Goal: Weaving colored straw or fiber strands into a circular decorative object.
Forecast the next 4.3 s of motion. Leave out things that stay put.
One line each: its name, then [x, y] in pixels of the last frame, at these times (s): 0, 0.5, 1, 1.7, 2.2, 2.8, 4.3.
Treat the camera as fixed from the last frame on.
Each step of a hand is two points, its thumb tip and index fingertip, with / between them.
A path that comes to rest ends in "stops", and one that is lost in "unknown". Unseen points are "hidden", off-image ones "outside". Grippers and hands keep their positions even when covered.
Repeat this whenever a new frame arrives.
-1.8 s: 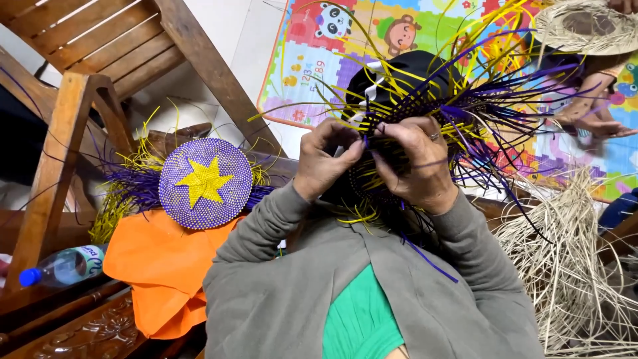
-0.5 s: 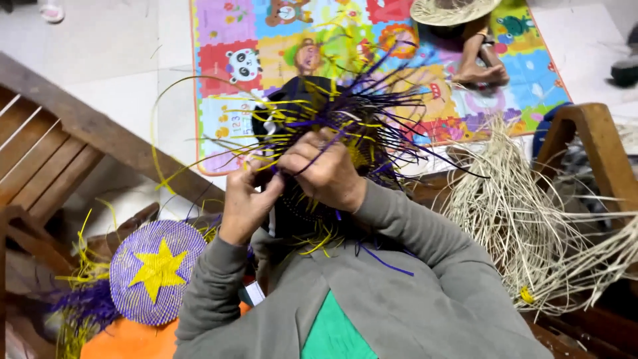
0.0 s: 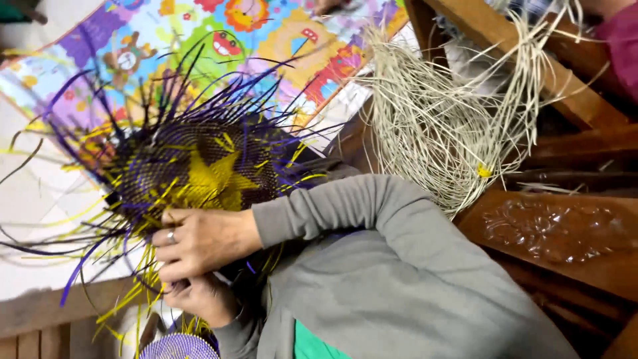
unfinished dark purple and yellow woven straw hat: [202, 175] [209, 174] [210, 174] [212, 174] [215, 175] [227, 180] [188, 207]
left hand: [186, 259]/[190, 264] [189, 262]/[199, 262] [192, 263]/[203, 264] [193, 259]/[204, 259] [193, 259]/[206, 264] [209, 238]/[210, 232] [192, 265]/[196, 271]
right hand: [169, 268]/[178, 266] [188, 254]/[181, 252] [193, 258]/[185, 256] [196, 252]/[187, 253] [197, 254]/[191, 252] [217, 249]/[217, 248] [205, 283]/[212, 282]

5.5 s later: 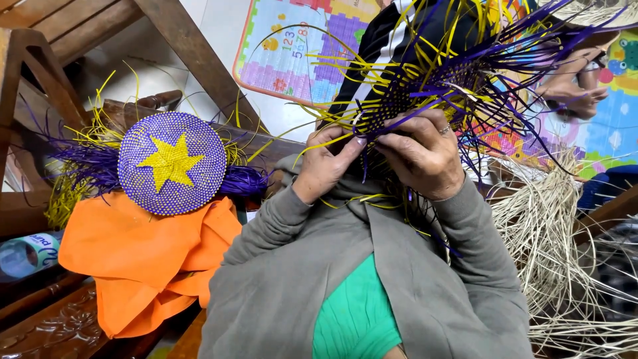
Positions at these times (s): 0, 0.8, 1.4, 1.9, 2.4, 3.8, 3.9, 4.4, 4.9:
left hand: [359, 141]/[358, 143] [364, 134]/[361, 130] [360, 128]/[359, 125] [365, 133]/[358, 127] [368, 135]/[357, 125] [354, 138]/[354, 133] [350, 137]/[355, 129] [345, 138]/[349, 135] [333, 132]/[347, 132]
right hand: [381, 142]/[379, 136] [373, 132]/[375, 126] [373, 138]/[370, 140] [382, 142]/[374, 145] [376, 132]/[373, 130] [349, 173]/[346, 163] [358, 164]/[360, 153] [359, 153]/[359, 151] [359, 152]/[359, 152]

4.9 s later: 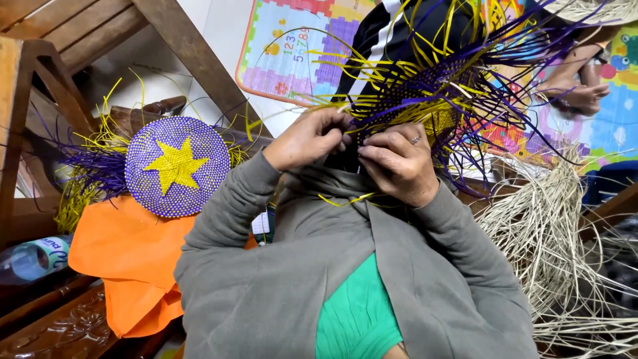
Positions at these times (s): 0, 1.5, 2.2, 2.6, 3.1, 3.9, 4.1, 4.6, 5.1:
left hand: [335, 134]/[349, 133] [359, 137]/[362, 132] [361, 137]/[361, 136] [355, 139]/[358, 138] [357, 146]/[355, 146] [358, 140]/[360, 140] stops
right hand: [360, 153]/[360, 153] [366, 135]/[360, 138] [375, 161]/[367, 164] [367, 154]/[361, 143] [368, 152]/[362, 141] [388, 164]/[400, 143] [367, 157]/[361, 153] [375, 144]/[370, 128] [365, 140]/[361, 141]

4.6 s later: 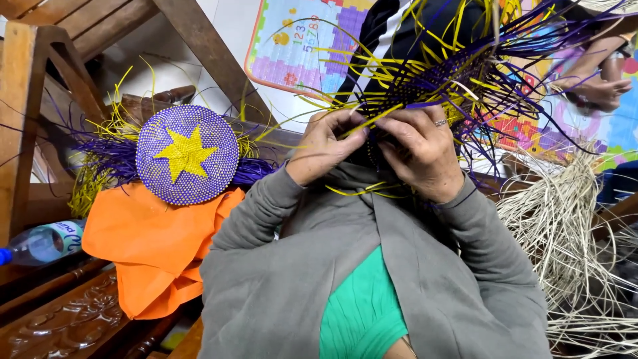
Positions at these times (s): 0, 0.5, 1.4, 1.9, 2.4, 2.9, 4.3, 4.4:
right hand: [383, 137]/[379, 120] [373, 132]/[368, 133] [378, 117]/[382, 118] [377, 114]/[382, 117] [459, 79]/[465, 78] [398, 156]/[392, 148] [382, 117]/[380, 119] [382, 117]/[383, 119]

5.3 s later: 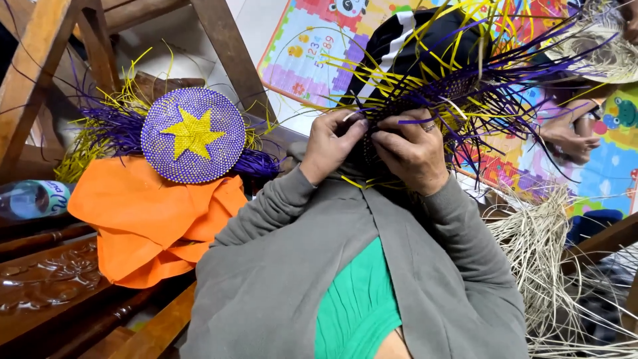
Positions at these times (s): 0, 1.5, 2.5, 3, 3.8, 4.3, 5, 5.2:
left hand: [361, 124]/[364, 125] [380, 133]/[365, 104] [377, 130]/[370, 125] [379, 130]/[374, 126] [373, 133]/[379, 130] [365, 117]/[366, 114] [375, 131]/[374, 129] [374, 130]/[375, 128]
right hand: [376, 136]/[375, 137] [387, 125]/[386, 122] [385, 128]/[379, 121] [384, 130]/[383, 126] [379, 130]/[378, 120] [376, 144]/[376, 143] [378, 145]/[378, 153] [383, 145]/[382, 138]

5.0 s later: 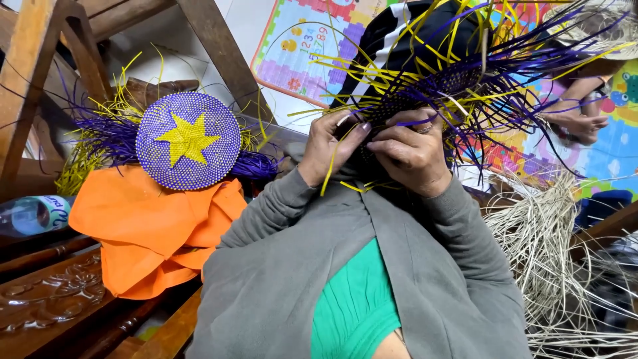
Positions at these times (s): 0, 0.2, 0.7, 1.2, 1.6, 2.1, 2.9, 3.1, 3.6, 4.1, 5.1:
left hand: [368, 127]/[367, 125] [367, 126]/[367, 125] [366, 126]/[367, 118] [357, 131]/[351, 132] [353, 135]/[357, 137] [360, 134]/[364, 133] [363, 128]/[367, 127] [364, 128]/[362, 129] [354, 130]/[359, 136] [365, 128]/[365, 130] [361, 130]/[358, 134]
right hand: [372, 142]/[372, 149] [376, 141]/[376, 134] [381, 127]/[376, 128] [369, 135]/[378, 128] [387, 146]/[373, 132] [363, 125]/[364, 124] [367, 139]/[364, 142] [364, 151]/[362, 142] [370, 141]/[364, 129] [375, 137]/[368, 133] [377, 141]/[369, 128]

